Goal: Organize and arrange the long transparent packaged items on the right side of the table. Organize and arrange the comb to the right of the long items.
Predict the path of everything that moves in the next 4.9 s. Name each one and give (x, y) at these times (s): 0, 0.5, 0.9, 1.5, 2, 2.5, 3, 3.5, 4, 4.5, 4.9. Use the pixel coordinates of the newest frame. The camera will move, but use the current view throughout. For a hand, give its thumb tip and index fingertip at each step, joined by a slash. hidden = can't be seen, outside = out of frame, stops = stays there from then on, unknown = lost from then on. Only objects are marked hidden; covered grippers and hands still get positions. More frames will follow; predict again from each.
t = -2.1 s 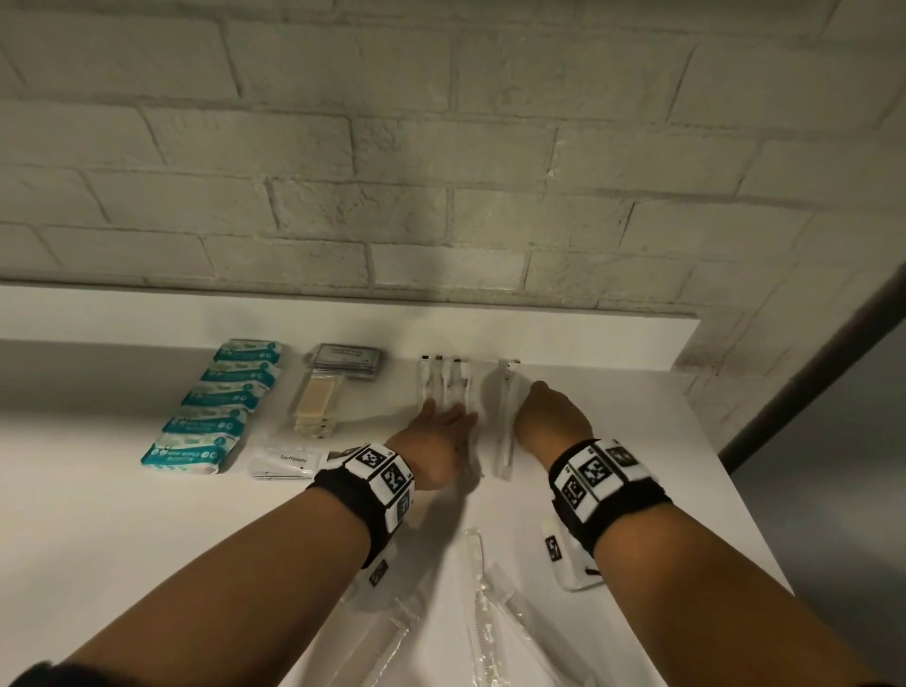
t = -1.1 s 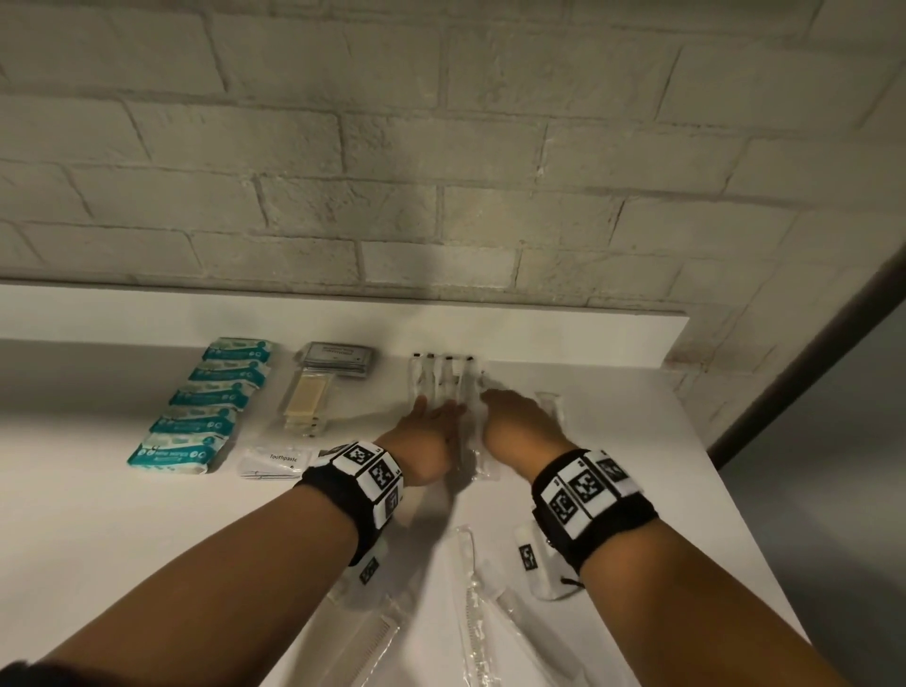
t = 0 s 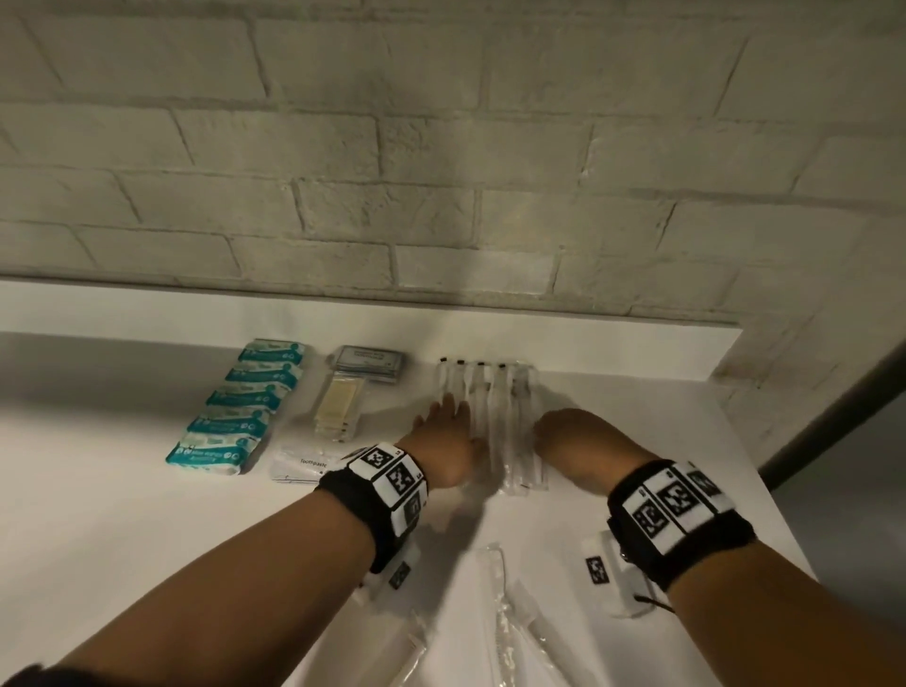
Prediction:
toothbrush in clear wrapper: (528, 428) (526, 405) stops
white comb in clear sleeve: (396, 657) (396, 657) (396, 657) (434, 584) (499, 598) (409, 629) (317, 592) (480, 495) (588, 550) (569, 480) (547, 461)
white comb in clear sleeve: (501, 620) (501, 620) (501, 620) (501, 620) (513, 658) (442, 630) (328, 608) (496, 556) (641, 593) (605, 487) (576, 452)
white comb in clear sleeve: (549, 642) (549, 642) (549, 642) (557, 677) outside outside outside (587, 623) (722, 543) (667, 524) (655, 493)
white comb in clear sleeve: hidden hidden outside outside outside outside outside (593, 681) outside stops
left hand: (481, 439)/(461, 400) (476, 425)/(463, 387) (458, 534)/(438, 509) (408, 657)/(416, 659) outside/(499, 631) outside/(412, 681) (338, 655)/(317, 632) (518, 560)/(530, 569) (637, 551)/(654, 585) (629, 523)/(618, 494) (603, 500)/(587, 471)
right hand: (545, 434)/(544, 441) (560, 431)/(554, 398) (565, 586)/(566, 538) outside/(570, 653) outside outside outside (586, 686)/(597, 617) (735, 541)/(746, 547) (710, 540)/(663, 502) (694, 489)/(634, 461)

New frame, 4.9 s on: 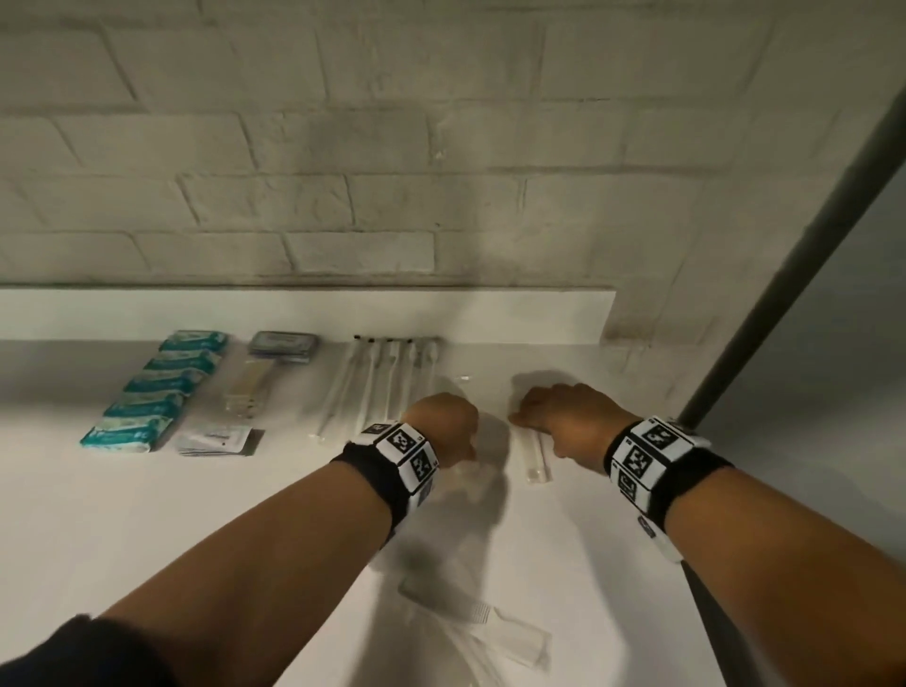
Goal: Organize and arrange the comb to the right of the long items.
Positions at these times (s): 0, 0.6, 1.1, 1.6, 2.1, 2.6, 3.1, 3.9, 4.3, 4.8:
white comb in clear sleeve: (529, 442) (523, 397) (513, 407) (512, 415) (509, 414) (509, 414) hidden hidden hidden hidden
white comb in clear sleeve: (477, 619) (477, 619) (477, 619) (477, 619) (445, 569) (561, 438) (558, 425) (542, 410) stops
white comb in clear sleeve: (467, 659) (467, 659) (467, 659) (467, 659) (467, 659) (467, 659) (467, 659) (467, 659) (529, 582) (584, 428)
left hand: (478, 450)/(472, 427) (477, 438)/(473, 426) (472, 443)/(476, 440) (477, 439)/(476, 438) (463, 411)/(477, 410) (465, 415)/(476, 419) (515, 444)/(502, 415) (514, 441)/(500, 424) (510, 441)/(500, 416) (551, 437)/(544, 398)
right hand: (555, 434)/(510, 415) (532, 398)/(530, 382) (513, 432)/(513, 405) (534, 433)/(514, 391) (461, 602)/(461, 574) (524, 412)/(551, 401) (558, 448)/(539, 391) (435, 601)/(466, 552) (507, 561)/(522, 553) (588, 454)/(570, 406)

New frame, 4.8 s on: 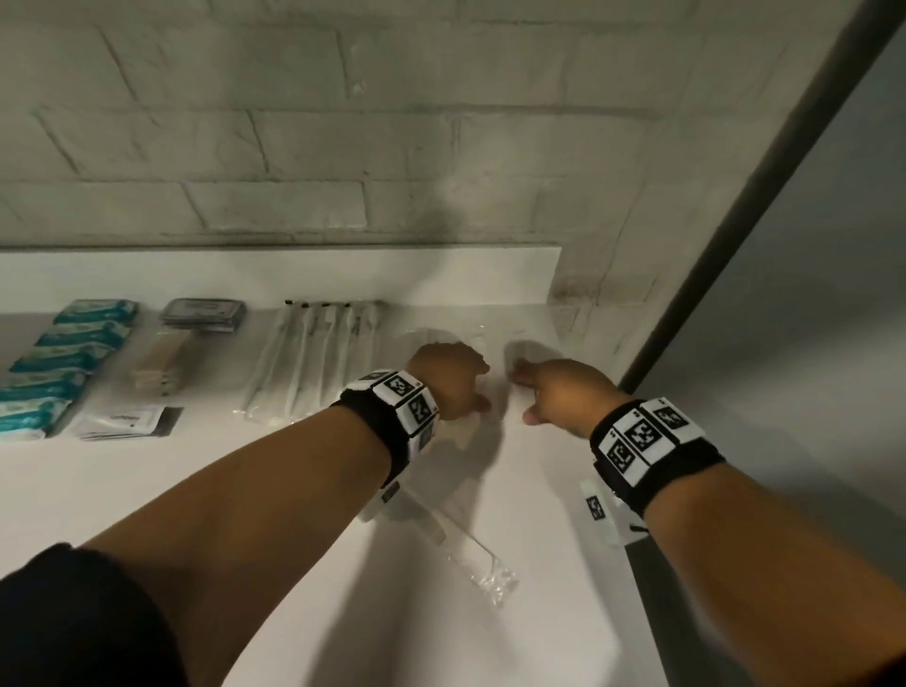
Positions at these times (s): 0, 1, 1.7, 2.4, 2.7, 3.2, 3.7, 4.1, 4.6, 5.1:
white comb in clear sleeve: (527, 390) (515, 378) hidden hidden (526, 393) (520, 382) (516, 367) (513, 354) stops
white comb in clear sleeve: (453, 541) (465, 516) (556, 403) (557, 393) (539, 357) stops
left hand: (492, 400)/(487, 361) (459, 376)/(479, 369) (524, 407)/(513, 386) (524, 405)/(521, 377) (499, 397)/(494, 359) (477, 385)/(481, 349) (464, 404)/(462, 370) (411, 398)/(418, 364) (421, 406)/(428, 368) (438, 416)/(459, 376)
right hand: (529, 416)/(513, 368) (492, 528)/(472, 507) (556, 399)/(544, 366) (551, 384)/(539, 350) (528, 403)/(511, 369) (518, 394)/(501, 365) (496, 411)/(483, 375) (465, 420)/(451, 397) (462, 422)/(450, 408) (481, 429)/(482, 402)

